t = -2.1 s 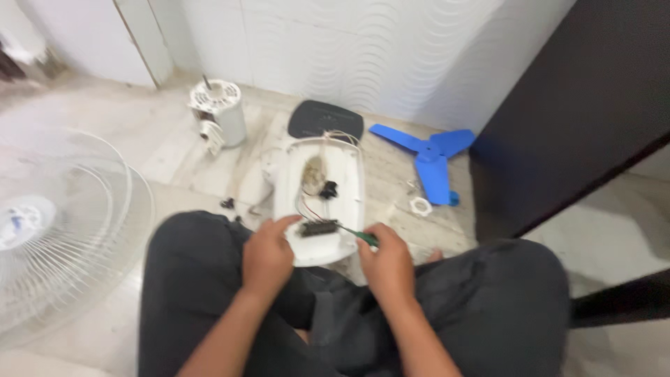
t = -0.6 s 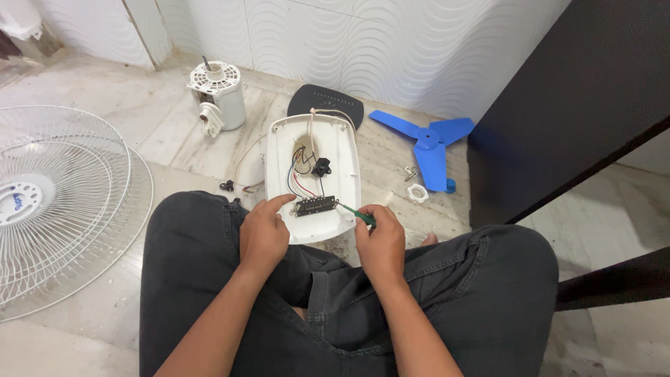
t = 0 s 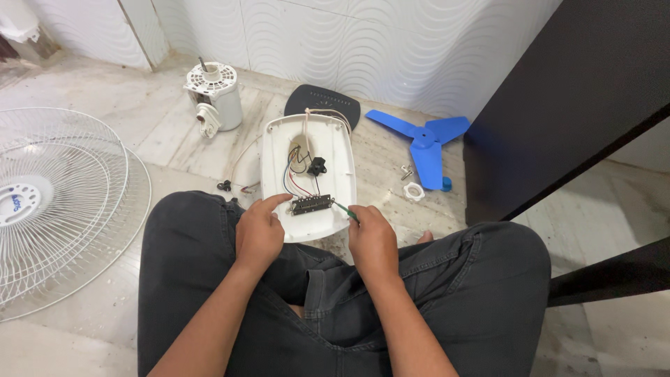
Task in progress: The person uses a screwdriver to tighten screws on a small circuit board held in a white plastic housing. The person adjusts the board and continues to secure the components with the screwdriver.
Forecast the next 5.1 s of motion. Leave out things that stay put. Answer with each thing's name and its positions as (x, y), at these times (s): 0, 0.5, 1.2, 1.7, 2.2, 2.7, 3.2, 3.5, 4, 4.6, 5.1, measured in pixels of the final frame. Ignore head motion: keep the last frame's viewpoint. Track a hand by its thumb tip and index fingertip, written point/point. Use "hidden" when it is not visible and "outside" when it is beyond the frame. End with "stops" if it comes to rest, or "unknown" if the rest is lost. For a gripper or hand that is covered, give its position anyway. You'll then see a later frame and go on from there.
left hand: (272, 216)/(288, 195) (271, 217)/(288, 197) (272, 218)/(290, 198) (272, 220)/(290, 198) (270, 221)/(279, 171) (273, 220)/(257, 171) (273, 217)/(268, 187) (274, 217)/(269, 192) (272, 218)/(271, 195) (272, 222)/(274, 196) (273, 224)/(276, 201)
right hand: (351, 220)/(351, 209) (344, 223)/(353, 212) (351, 220)/(348, 212) (343, 219)/(348, 215) (348, 221)/(349, 213) (346, 218)/(350, 210) (344, 219)/(350, 215) (350, 219)/(356, 216) (349, 221)/(354, 211) (346, 227)/(356, 215) (347, 220)/(355, 222)

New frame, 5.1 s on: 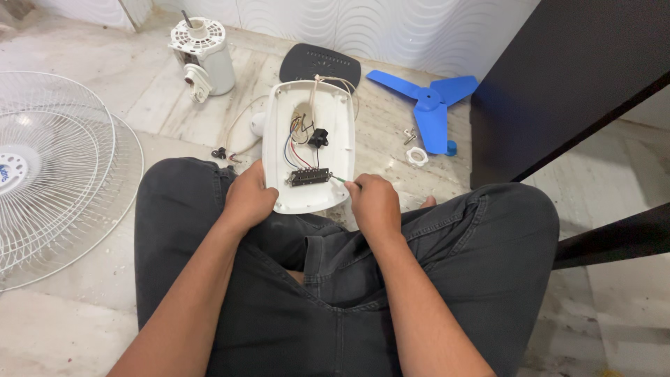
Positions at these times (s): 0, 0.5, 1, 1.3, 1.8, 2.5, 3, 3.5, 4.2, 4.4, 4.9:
right hand: (348, 185)/(357, 187) (347, 187)/(353, 184) (346, 190)/(354, 182) (344, 187)/(353, 188) (346, 192)/(351, 183) (344, 186)/(352, 192) (352, 193)/(353, 186) (350, 192)/(350, 186) (348, 191)/(348, 188) (348, 193)/(348, 191) (342, 198)/(349, 189)

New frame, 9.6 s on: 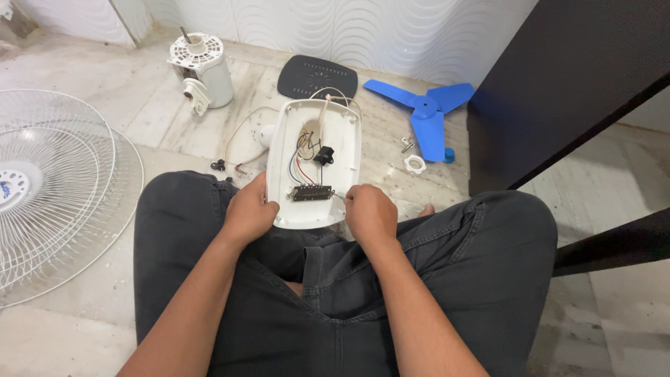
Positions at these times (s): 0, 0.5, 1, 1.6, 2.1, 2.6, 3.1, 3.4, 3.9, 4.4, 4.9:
white plastic fan base housing with wiring: (313, 163) (313, 163) (311, 160) (312, 162) (312, 160) (312, 161) (312, 162) (312, 161) (313, 162) (316, 158) (321, 150)
green-handled screwdriver: (345, 198) (344, 199) (345, 199) (343, 199) (347, 197) (347, 198) (345, 196) (346, 198) (347, 198) (348, 194) (374, 149)
left hand: (272, 203)/(277, 177) (272, 203)/(276, 175) (271, 202)/(274, 175) (271, 203)/(275, 173) (271, 201)/(274, 173) (272, 202)/(275, 172) (273, 202)/(276, 175) (272, 201)/(275, 176) (274, 203)/(277, 176) (275, 199)/(277, 175) (284, 186)/(286, 164)
right hand: (349, 200)/(350, 202) (350, 201)/(348, 200) (350, 208)/(350, 196) (346, 199)/(348, 199) (352, 202)/(350, 191) (344, 201)/(350, 182) (345, 195)/(348, 189) (340, 204)/(349, 192) (349, 203)/(348, 195) (353, 201)/(350, 190) (353, 155)/(355, 156)

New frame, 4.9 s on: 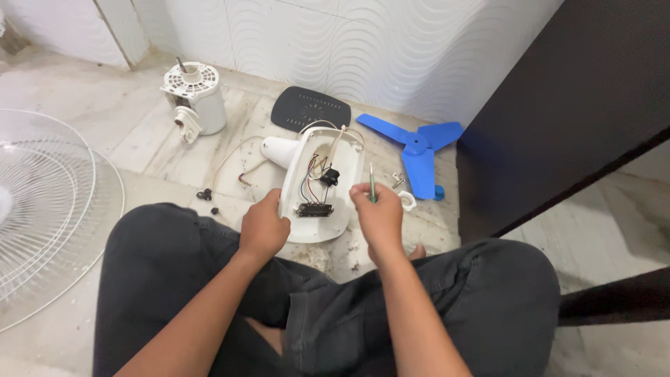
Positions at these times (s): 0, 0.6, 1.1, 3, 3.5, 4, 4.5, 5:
white plastic fan base housing with wiring: (320, 184) (318, 189) (334, 159) stops
green-handled screwdriver: (373, 185) (361, 163) (340, 141) hidden (395, 123) (430, 121) (426, 130) (398, 144)
left hand: (280, 219)/(284, 196) (301, 197)/(284, 188) (292, 185)/(289, 180) (318, 165)/(321, 167) (338, 116)/(343, 116) (391, 138)/(393, 134) (397, 158)/(397, 155) (383, 173)/(381, 172)
right hand: (352, 191)/(354, 192) (351, 166)/(356, 183) (352, 158)/(345, 168) (341, 201)/(340, 214) (408, 132)/(401, 146) (432, 132)/(428, 144) (424, 141)/(424, 153) (385, 165)/(386, 175)

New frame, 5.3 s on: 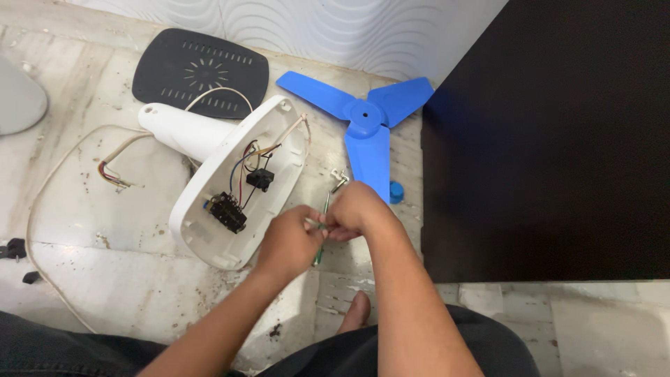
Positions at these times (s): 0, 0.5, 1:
green-handled screwdriver: (322, 230) (322, 245) (322, 245)
left hand: (322, 230)/(317, 221) (327, 219)/(314, 215) (339, 183)/(336, 176)
right hand: (323, 217)/(329, 221) (373, 158)/(370, 159) (363, 152)/(361, 154)

